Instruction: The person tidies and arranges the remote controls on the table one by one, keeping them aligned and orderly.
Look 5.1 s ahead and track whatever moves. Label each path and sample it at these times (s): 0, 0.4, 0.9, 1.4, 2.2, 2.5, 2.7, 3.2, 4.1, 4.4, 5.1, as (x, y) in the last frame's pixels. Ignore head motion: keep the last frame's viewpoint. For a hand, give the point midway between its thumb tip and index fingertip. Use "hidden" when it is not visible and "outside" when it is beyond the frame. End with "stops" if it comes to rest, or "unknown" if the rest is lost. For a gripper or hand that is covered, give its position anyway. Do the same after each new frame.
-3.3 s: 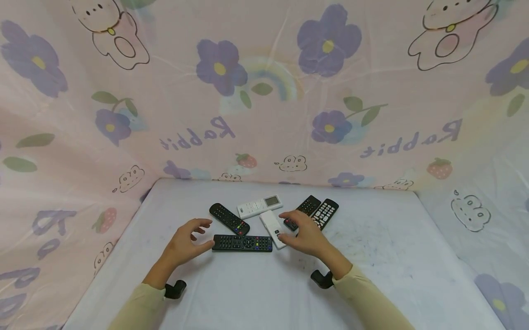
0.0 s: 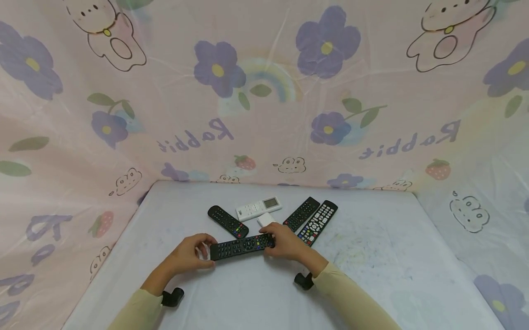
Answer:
long rectangular black remote: (242, 247) (242, 248) (237, 249) (224, 254) (215, 259) (213, 260) stops
left hand: (217, 256) (220, 263) (217, 270) (209, 274) (204, 282) (204, 284) (205, 285) (205, 286) (203, 287) (204, 287) (200, 250)
right hand: (265, 242) (266, 238) (260, 237) (246, 235) (230, 236) (228, 237) (227, 237) (226, 238) (224, 239) (224, 239) (238, 232)

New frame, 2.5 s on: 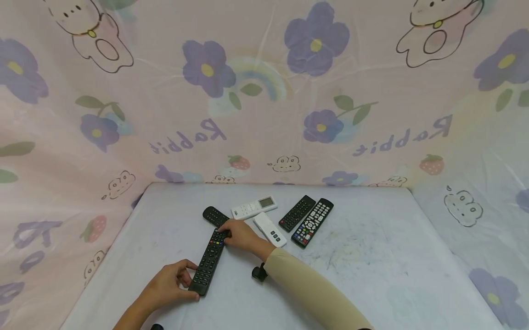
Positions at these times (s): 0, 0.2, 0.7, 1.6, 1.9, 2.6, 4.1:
left hand: (200, 285) (201, 286) (201, 288) (199, 289) (200, 289) (195, 252) (210, 215)
right hand: (223, 237) (223, 237) (222, 238) (220, 240) (220, 239) (233, 233) (239, 236)

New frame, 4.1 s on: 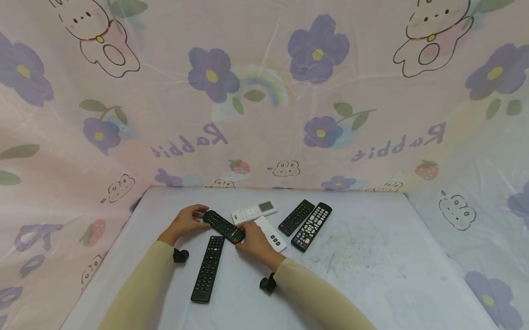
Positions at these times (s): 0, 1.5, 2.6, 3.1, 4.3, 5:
rounded black remote: (224, 226) (223, 226) (222, 227) (222, 231) (223, 244) (223, 257)
left hand: (210, 218) (210, 219) (204, 226) (204, 234) (208, 263) (214, 281)
right hand: (239, 240) (238, 239) (243, 235) (246, 231) (245, 230) (238, 238)

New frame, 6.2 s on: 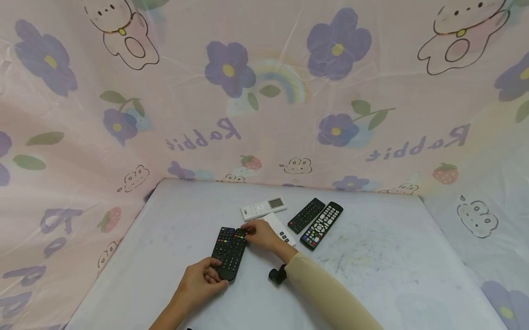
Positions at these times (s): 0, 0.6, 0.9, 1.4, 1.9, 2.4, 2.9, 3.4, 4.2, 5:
left hand: (225, 276) (229, 272) (229, 273) (232, 275) (232, 276) (235, 257) (245, 226) (243, 211) (250, 212) (247, 214)
right hand: (245, 235) (245, 231) (245, 231) (245, 233) (244, 233) (256, 227) (278, 225) (284, 206) stops

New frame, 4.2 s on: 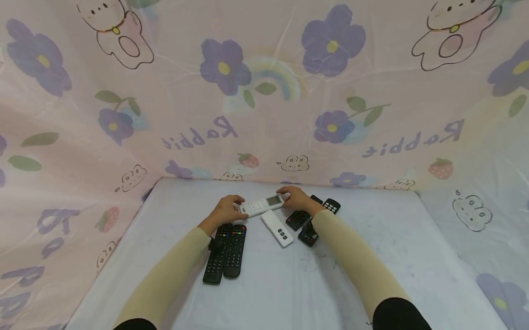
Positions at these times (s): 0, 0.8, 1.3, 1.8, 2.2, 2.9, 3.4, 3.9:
white remote with display: (261, 205) (262, 206) (261, 207) (261, 203) (260, 199) (256, 206) (256, 218) (253, 232)
left hand: (248, 210) (245, 212) (244, 212) (243, 208) (243, 205) (241, 218) (248, 234) (246, 251)
right hand: (282, 200) (281, 200) (282, 200) (282, 196) (282, 192) (278, 195) (271, 200) (264, 212)

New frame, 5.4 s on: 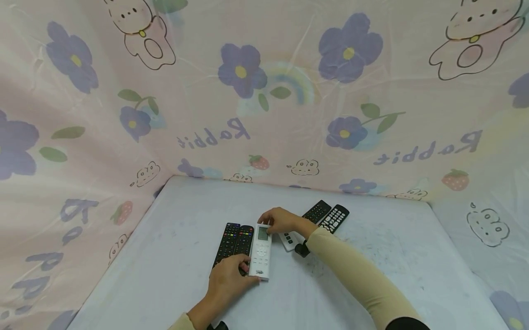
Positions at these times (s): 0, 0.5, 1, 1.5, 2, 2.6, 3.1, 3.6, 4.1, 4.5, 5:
left hand: (258, 273) (257, 274) (256, 273) (256, 274) (254, 246) (265, 223) (275, 214) (280, 217) (281, 220) stops
right hand: (264, 230) (263, 231) (263, 232) (262, 230) (275, 222) (290, 231) (290, 241) (292, 245) stops

